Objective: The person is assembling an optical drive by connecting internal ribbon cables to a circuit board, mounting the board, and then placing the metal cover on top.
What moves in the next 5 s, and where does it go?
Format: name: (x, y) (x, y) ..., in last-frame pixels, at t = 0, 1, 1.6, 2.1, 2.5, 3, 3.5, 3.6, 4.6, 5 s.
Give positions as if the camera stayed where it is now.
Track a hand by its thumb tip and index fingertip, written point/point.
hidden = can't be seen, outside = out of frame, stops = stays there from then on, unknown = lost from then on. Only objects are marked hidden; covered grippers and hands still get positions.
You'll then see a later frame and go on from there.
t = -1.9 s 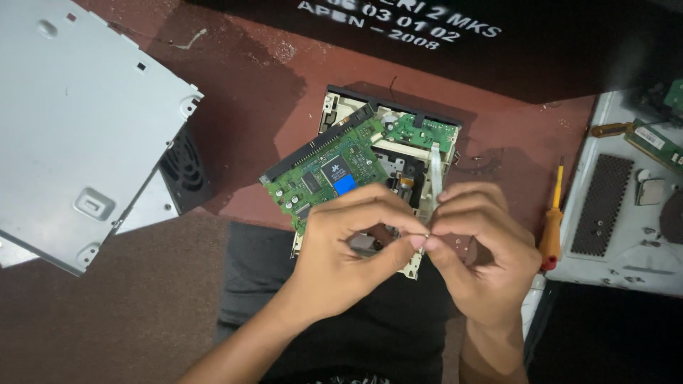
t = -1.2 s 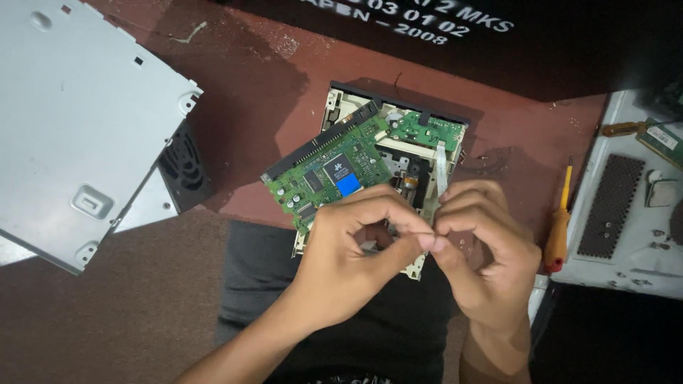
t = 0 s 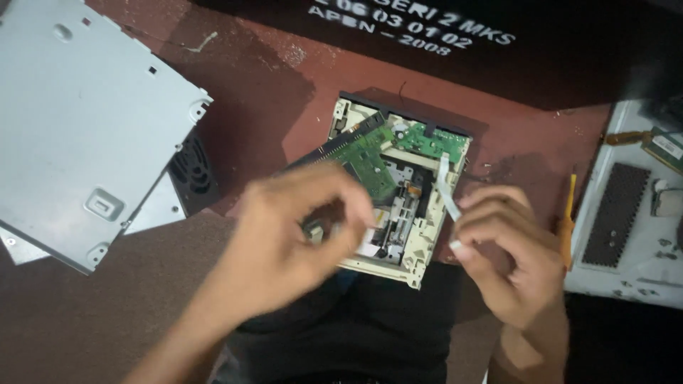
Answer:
green circuit board with blue pad: (350, 162) (387, 237) (391, 232) (395, 230) (397, 230) (400, 218) (399, 222) (399, 222) (408, 214) (408, 216)
long white ribbon cable: (446, 195) (437, 178) (431, 174) (428, 172) (428, 172) (427, 174) (429, 173) stops
left hand: (360, 217)/(364, 219) (410, 224)/(378, 209) (406, 224)/(396, 192) (404, 223)/(387, 200) (403, 223)/(385, 204) (401, 223)/(382, 205) (402, 222)/(384, 204) (401, 222)/(383, 205) (406, 229)/(388, 211) (410, 231)/(386, 211)
right hand: (455, 242)/(454, 248) (434, 211)/(431, 215) (429, 212)/(426, 219) (426, 212)/(424, 228) (427, 217)/(425, 220) (422, 213)/(425, 227) (429, 218)/(422, 216) (428, 217)/(424, 215) (435, 219)/(431, 224) (427, 221)/(427, 219)

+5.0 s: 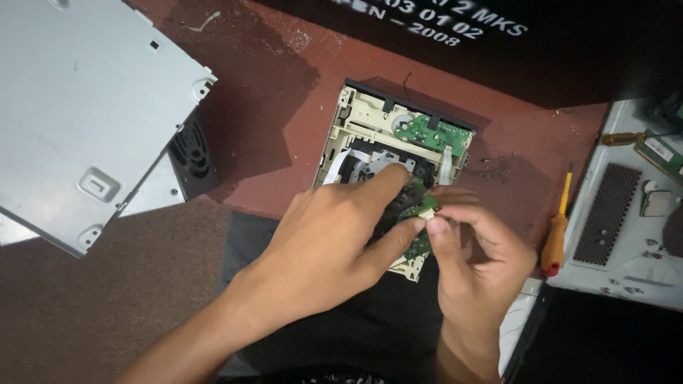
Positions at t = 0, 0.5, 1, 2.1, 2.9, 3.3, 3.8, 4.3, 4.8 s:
green circuit board with blue pad: (414, 210) (414, 212) (423, 209) (372, 157) (405, 120) (404, 111) (406, 109) (414, 107) (420, 109)
long white ribbon cable: (446, 169) (443, 173) (444, 180) (453, 192) stops
short white ribbon cable with blue tip: (339, 162) (339, 162) (339, 162) hidden (337, 187) (360, 181) (349, 173) (363, 164) (368, 166)
left hand: (416, 225)/(392, 204) (411, 226)/(391, 208) (414, 224)/(395, 212) (384, 158)/(422, 103) (376, 118)/(427, 87) (402, 92)/(420, 58) (376, 117)/(442, 42) (380, 131)/(442, 42) (389, 130)/(440, 45)
right hand: (432, 216)/(431, 214) (428, 218)/(424, 220) (430, 211)/(424, 215) (357, 257)/(368, 234) (329, 209)/(330, 201) (366, 181)/(360, 180) (349, 180)/(353, 172) (364, 167)/(364, 162) (367, 168)/(363, 169)

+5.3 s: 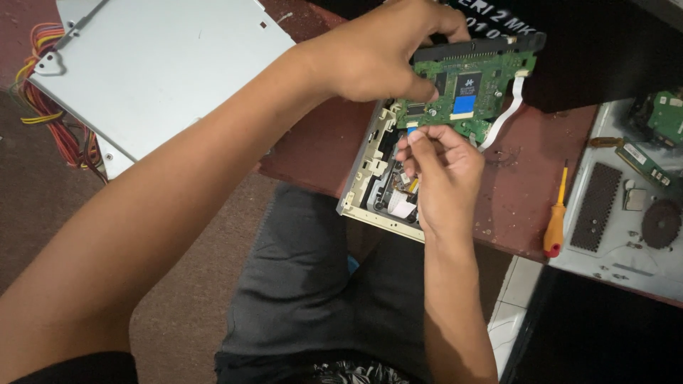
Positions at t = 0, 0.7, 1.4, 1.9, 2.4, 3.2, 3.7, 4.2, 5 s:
green circuit board with blue pad: (465, 81) (478, 99) (430, 158) (445, 124) (448, 121) (450, 123) (444, 121) (421, 97) (421, 97)
long white ribbon cable: (506, 113) (506, 113) (506, 176) (516, 140) (530, 116) (501, 111) (499, 112) (494, 119) (487, 102)
left hand: (436, 99)/(453, 66) (416, 108)/(452, 92) (408, 167)/(442, 152) (425, 127)/(438, 127) (415, 130)/(434, 128) (422, 131)/(436, 130) (418, 127)/(434, 126) (437, 128)/(450, 101) (443, 162)/(438, 164)
right hand: (412, 133)/(408, 138) (408, 218)/(416, 201) (465, 174)/(485, 165) (491, 148)/(475, 149) (500, 145)/(484, 139) (475, 137)/(480, 139) (476, 137)/(478, 138) (478, 167)/(476, 167) (461, 172)/(456, 172)

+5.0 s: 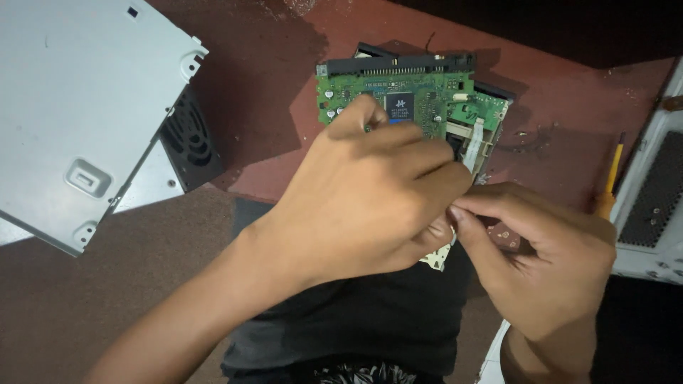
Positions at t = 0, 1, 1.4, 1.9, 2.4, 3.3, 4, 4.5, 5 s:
long white ribbon cable: (472, 155) (463, 167) (463, 168) (463, 167) (465, 169) (468, 160) (481, 149) (480, 150) (478, 158)
left hand: (431, 191)/(420, 198) (425, 196)/(411, 209) (420, 211)/(424, 212) (416, 217)/(420, 209) (418, 212)/(411, 212) (440, 217)/(417, 223) (433, 185)/(433, 196) (443, 207)/(443, 211) (403, 201)/(408, 203)
right hand: (460, 197)/(452, 201) (453, 207)/(450, 213) (449, 211)/(448, 215) (448, 213)/(448, 219) (441, 215)/(442, 222) (444, 217)/(441, 222) (466, 206)/(459, 213) (464, 204)/(462, 219) (465, 208)/(460, 223)

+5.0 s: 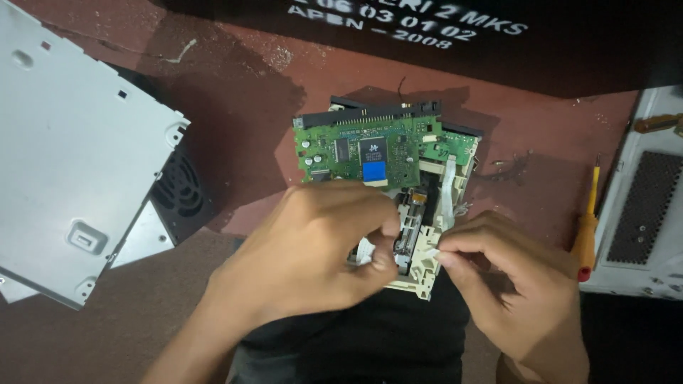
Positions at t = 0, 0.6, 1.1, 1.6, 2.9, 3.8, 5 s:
green circuit board with blue pad: (364, 147) (364, 147) (364, 147) (416, 131) (432, 160) (421, 157) (413, 167)
long white ribbon cable: (448, 195) (446, 194) (451, 192) (455, 175) (474, 168) (480, 169) (474, 174)
left hand: (378, 241)/(381, 244) (397, 254)/(399, 253) (371, 196)/(382, 225) (410, 180)/(439, 81) (437, 187)/(471, 111) (434, 153)/(470, 120) (432, 154)/(465, 129)
right hand: (438, 244)/(436, 258) (432, 247)/(430, 258) (454, 240)/(449, 241) (466, 170)/(463, 185) (471, 160)/(471, 171) (468, 167)/(467, 174) (467, 173)/(462, 181)

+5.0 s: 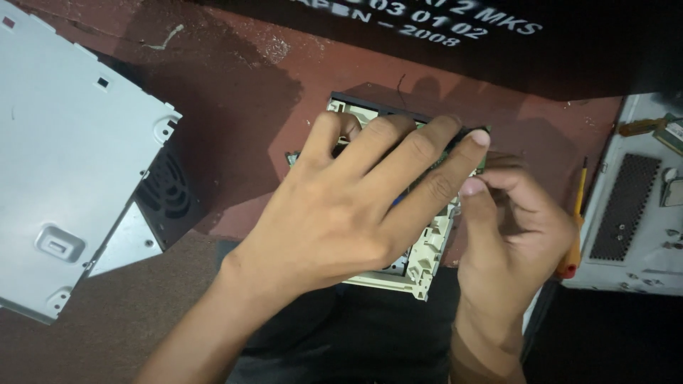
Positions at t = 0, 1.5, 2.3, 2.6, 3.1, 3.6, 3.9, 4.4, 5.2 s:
green circuit board with blue pad: (422, 176) (405, 153) (413, 246) (415, 293) (397, 279) (394, 273) (390, 278) (375, 270) (379, 348)
long white ribbon cable: (470, 179) (442, 205) stops
left hand: (441, 163)/(475, 138) (383, 164)/(455, 119) (368, 239)/(383, 222) (373, 290)/(384, 283) (371, 294)/(407, 256) (372, 297)/(390, 262) (378, 308)/(392, 270) (378, 301)/(385, 268) (304, 327)/(300, 312)
right hand: (466, 180)/(461, 187) (450, 251)/(472, 238) (382, 252)/(377, 247) (395, 248)/(398, 244) (460, 349)/(448, 311) (428, 298)/(438, 276) (421, 305)/(437, 271) (417, 301)/(425, 276) (586, 259)/(630, 240)

